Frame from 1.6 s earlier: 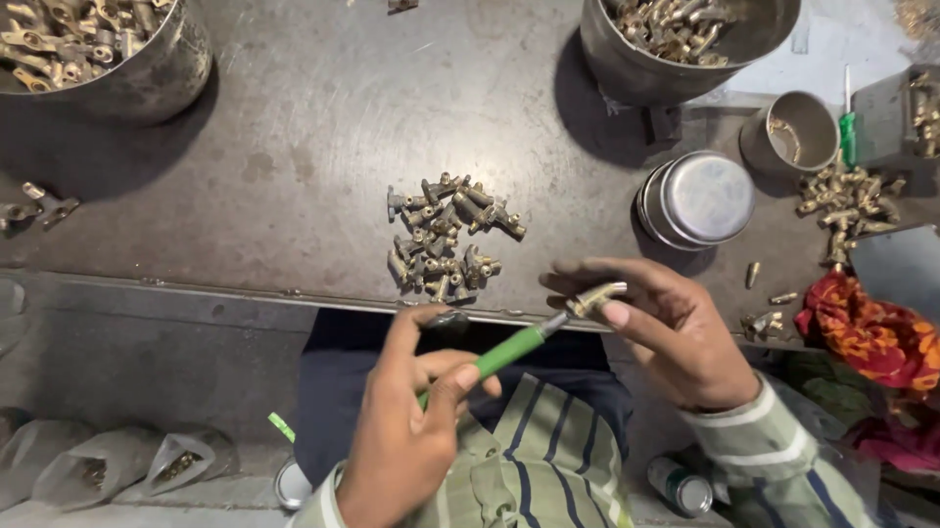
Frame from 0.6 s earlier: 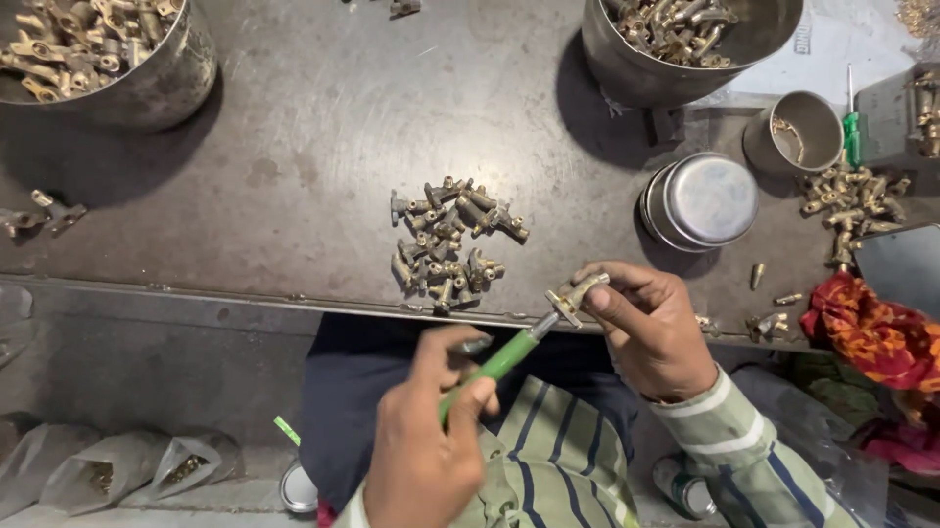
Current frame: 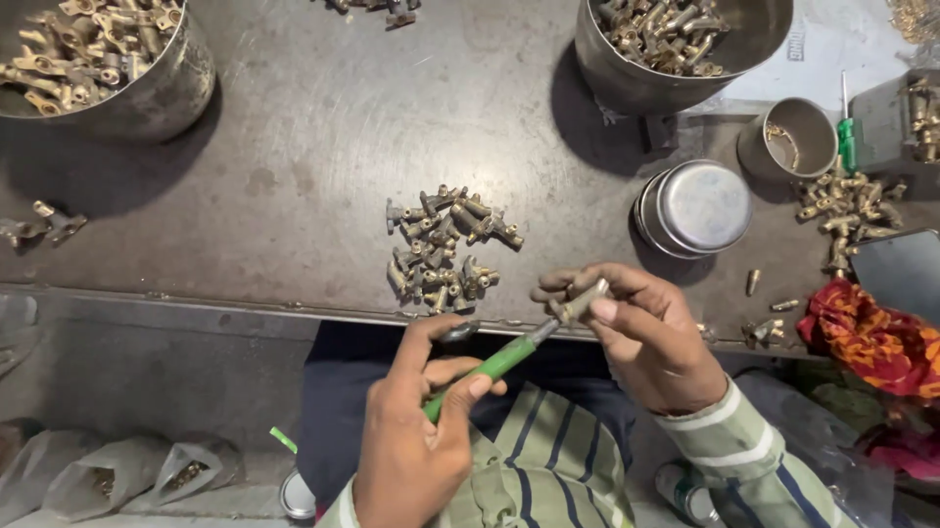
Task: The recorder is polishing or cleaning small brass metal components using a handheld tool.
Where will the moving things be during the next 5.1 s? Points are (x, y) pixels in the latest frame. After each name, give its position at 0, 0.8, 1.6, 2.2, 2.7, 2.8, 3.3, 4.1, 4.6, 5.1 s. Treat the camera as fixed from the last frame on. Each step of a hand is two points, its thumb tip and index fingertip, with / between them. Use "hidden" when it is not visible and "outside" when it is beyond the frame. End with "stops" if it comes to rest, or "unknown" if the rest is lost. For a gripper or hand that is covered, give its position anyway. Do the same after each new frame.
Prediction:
green-handled tool: (495, 365) (504, 373) (516, 390) (503, 377) (606, 287) (558, 307) (482, 339) (469, 372) (448, 366) (485, 378)
brass valve fitting: (580, 304) (573, 309) (645, 257) (567, 320) hidden hidden hidden hidden hidden hidden
brass valve fitting: (504, 232) (504, 232) (504, 232) (504, 232) (526, 255) (530, 260) (553, 284) (520, 321) (500, 318) (553, 325)
left hand: (479, 375)/(466, 320) (489, 379)/(478, 323) (502, 381)/(507, 330) (488, 392)/(476, 305) (606, 319)/(568, 207) (557, 342)/(519, 245) (473, 353)/(457, 291) (458, 391)/(451, 318) (444, 381)/(422, 336) (487, 387)/(455, 330)
right hand: (611, 300)/(582, 284) (585, 311)/(575, 295) (667, 262)/(641, 255) (578, 322)/(566, 314) (567, 258)/(572, 240) (531, 246)/(549, 220) (575, 289)/(563, 268) (536, 320)/(522, 307) (524, 318)/(518, 285) (558, 322)/(541, 298)

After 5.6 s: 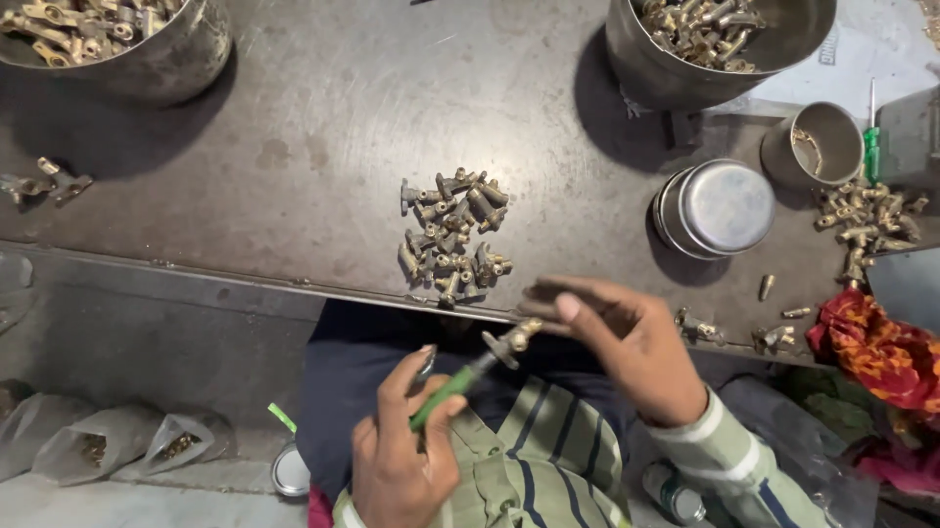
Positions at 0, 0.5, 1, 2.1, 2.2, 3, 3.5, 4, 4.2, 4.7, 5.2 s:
green-handled tool: (446, 393) (502, 375) (640, 410) (586, 387) (534, 350) (525, 352) (519, 378) (526, 362) (526, 364) (527, 348) (520, 375)
brass valve fitting: (513, 342) (637, 280) (664, 362) (643, 348) (608, 339) (595, 316) (592, 315) (592, 312) (597, 306) (598, 314) (707, 253)
left hand: (448, 395)/(420, 344) (489, 380)/(467, 315) (530, 399)/(506, 307) (569, 405)/(516, 304) (546, 382)/(497, 302) (506, 368)/(507, 316) (501, 381)/(483, 321) (517, 367)/(516, 324) (518, 363)/(515, 312) (516, 361)/(512, 311) (518, 379)/(500, 304)
right hand: (563, 307)/(541, 288) (651, 260)/(626, 238) (609, 357)/(586, 316) (595, 328)/(573, 312) (562, 330)/(549, 302) (617, 305)/(603, 285) (607, 313)/(589, 299) (610, 303)/(593, 292) (618, 299)/(600, 285) (627, 289)/(592, 278) (741, 256)/(713, 234)

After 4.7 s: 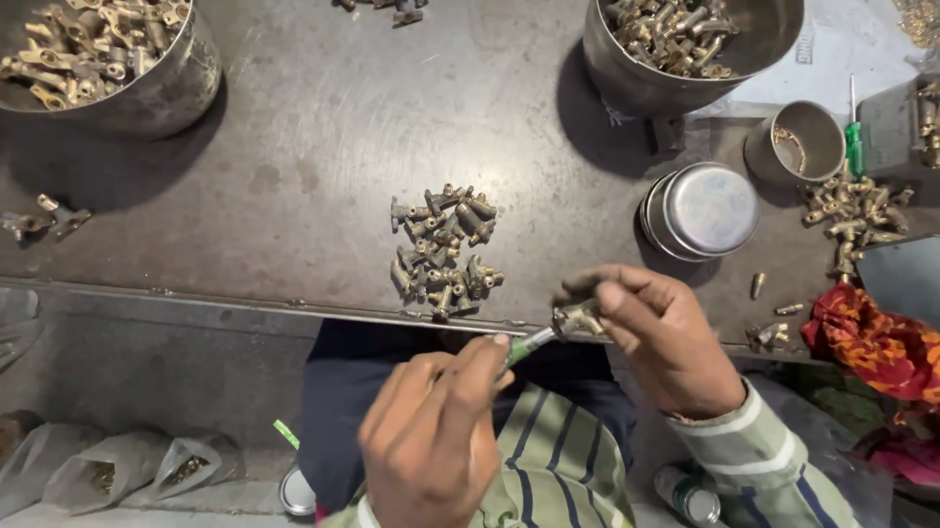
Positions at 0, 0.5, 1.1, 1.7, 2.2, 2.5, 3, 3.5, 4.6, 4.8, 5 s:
green-handled tool: (508, 356) (507, 383) (482, 382) (467, 334) (408, 359) (487, 348) (426, 408) (486, 384) (422, 389) (427, 389) (441, 386)
brass valve fitting: (577, 320) (679, 254) (565, 345) hidden hidden hidden hidden hidden hidden hidden hidden
brass valve fitting: hidden hidden hidden hidden (484, 286) (558, 296) (487, 345) (529, 330) (539, 271) (539, 271) (550, 282)
brass valve fitting: hidden hidden hidden hidden hidden hidden hidden hidden (501, 214) (537, 219) (539, 237)
left hand: (499, 370)/(490, 321) (504, 387)/(485, 313) (487, 376)/(473, 313) (461, 351)/(445, 271) (401, 368)/(365, 311) (484, 365)/(466, 299) (440, 406)/(410, 344) (477, 389)/(454, 334) (413, 398)/(389, 343) (422, 395)/(396, 342) (435, 390)/(404, 341)
right hand: (608, 293)/(576, 283) (717, 255)/(689, 235) (612, 302)/(587, 285) (538, 279)/(536, 259) (503, 272)/(496, 261) (567, 295)/(559, 287) (575, 299)/(554, 283) (537, 331)/(523, 306) (518, 220)/(507, 208) (547, 228)/(542, 211) (517, 268)/(500, 255)

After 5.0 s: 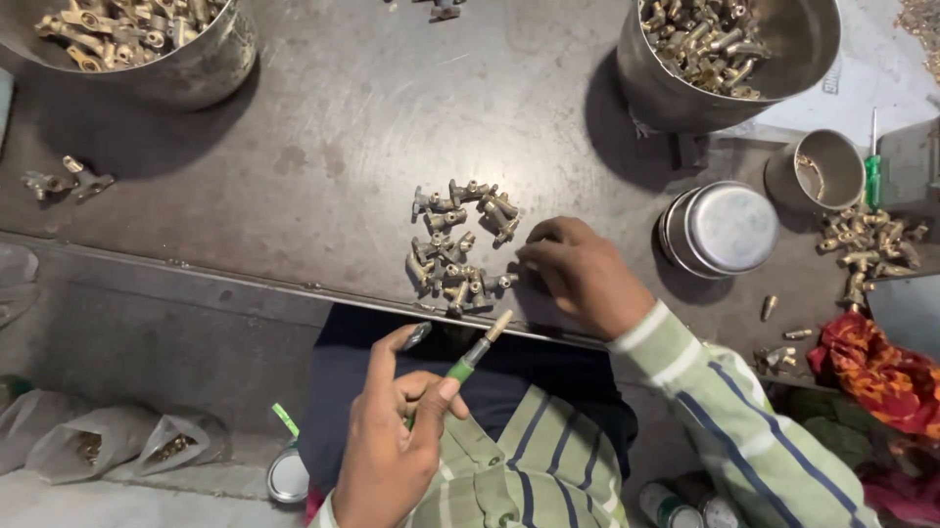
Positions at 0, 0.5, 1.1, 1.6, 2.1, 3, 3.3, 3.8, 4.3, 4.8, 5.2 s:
green-handled tool: (455, 377) (498, 345) (482, 362) (441, 373) (479, 375) (480, 400) (520, 400) (644, 443) (650, 448) (612, 407) (500, 351)
brass valve fitting: (575, 283) (598, 310) (537, 327) (501, 333) (545, 345) (556, 352) hidden hidden hidden hidden (621, 291)
brass valve fitting: (568, 238) (567, 277) stops
left hand: (450, 380)/(422, 329) (500, 357)/(478, 290) (480, 378)/(461, 321) (448, 374)/(425, 331) (481, 382)/(467, 338) (483, 395)/(458, 345) (509, 396)/(476, 325) (516, 399)/(523, 315) (495, 350)/(557, 313) (540, 384)/(503, 291) (480, 356)/(463, 319)
right hand: (537, 269)/(522, 253) (591, 282)/(574, 279) (545, 297)/(544, 318) (563, 311)/(548, 285) (553, 357)/(547, 323) (558, 366)/(558, 323) (593, 354)/(567, 328) (613, 380)/(585, 343) (621, 382)/(585, 356) (608, 332)/(579, 317) (656, 281)/(626, 260)

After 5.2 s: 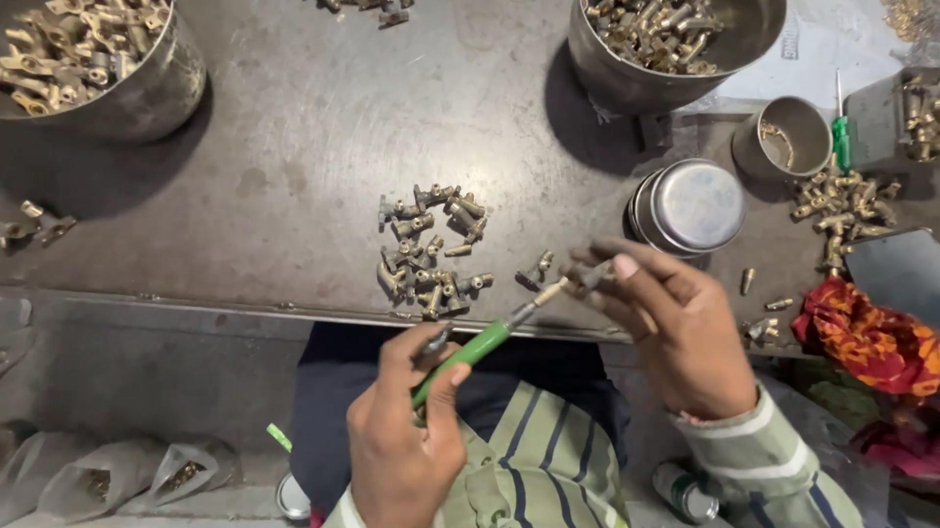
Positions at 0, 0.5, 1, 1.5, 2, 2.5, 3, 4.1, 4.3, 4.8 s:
green-handled tool: (470, 353) (485, 357) (485, 369) (516, 381) (492, 372) (510, 351) (512, 415) (477, 374) (484, 363) (451, 360)
brass valve fitting: (590, 279) (567, 307) (573, 312) (580, 316) (568, 316) (565, 312) (615, 301) (549, 333) (557, 329) hidden
left hand: (451, 361)/(429, 325) (465, 371)/(446, 318) (464, 369)/(465, 332) (498, 389)/(494, 349) (491, 389)/(490, 333) (483, 365)/(496, 326) (511, 393)/(532, 343) (477, 382)/(466, 329) (477, 377)/(460, 330) (459, 356)/(432, 286)
right hand: (626, 264)/(597, 246) (595, 297)/(568, 279) (591, 315)/(574, 301) (600, 311)/(583, 301) (588, 311)/(574, 301) (581, 310)/(567, 299) (634, 305)/(616, 280) (571, 340)/(555, 304) (573, 331)/(555, 297) (673, 202)/(660, 182)

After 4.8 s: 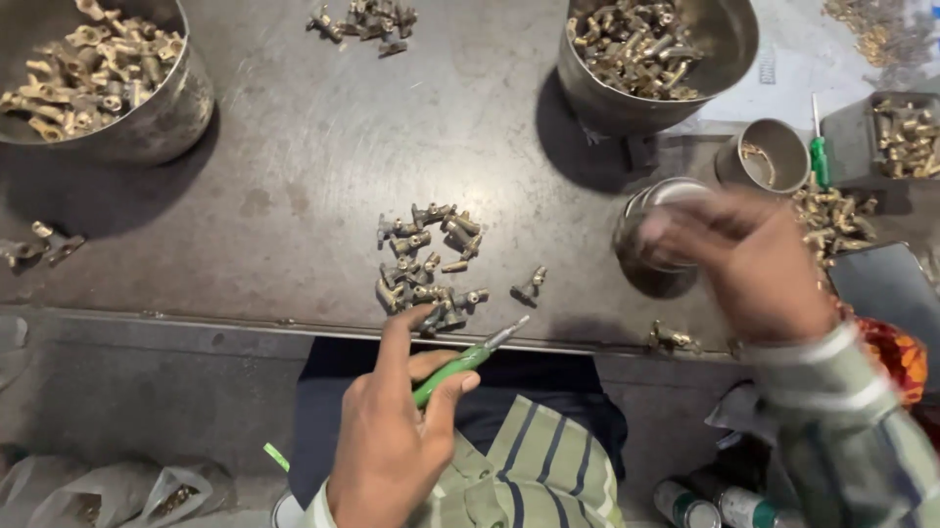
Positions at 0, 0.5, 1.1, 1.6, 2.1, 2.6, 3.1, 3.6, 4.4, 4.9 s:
green-handled tool: (448, 375) (374, 385) (473, 373) (474, 389) (433, 393) (517, 394) (622, 445) (624, 447) (480, 374) (489, 370)
brass valve fitting: (468, 299) (468, 299) (541, 306) (515, 353) (492, 342) (517, 370) hidden hidden (590, 294) (567, 320)
left hand: (456, 371)/(430, 304) (381, 406)/(336, 337) (468, 390)/(448, 336) (451, 415)/(447, 367) (425, 409)/(411, 372) (507, 398)/(461, 330) (461, 401)/(493, 319) (462, 407)/(519, 327) (453, 394)/(434, 359) (455, 399)/(465, 355)
right hand: (656, 224)/(643, 205) (508, 302)/(502, 282) (558, 313)/(544, 291) (538, 357)/(526, 337) (536, 318)/(530, 289) (546, 366)/(516, 348) (576, 389)/(551, 354) (586, 385)/(550, 350) (626, 276)/(597, 264) (594, 313)/(574, 292)

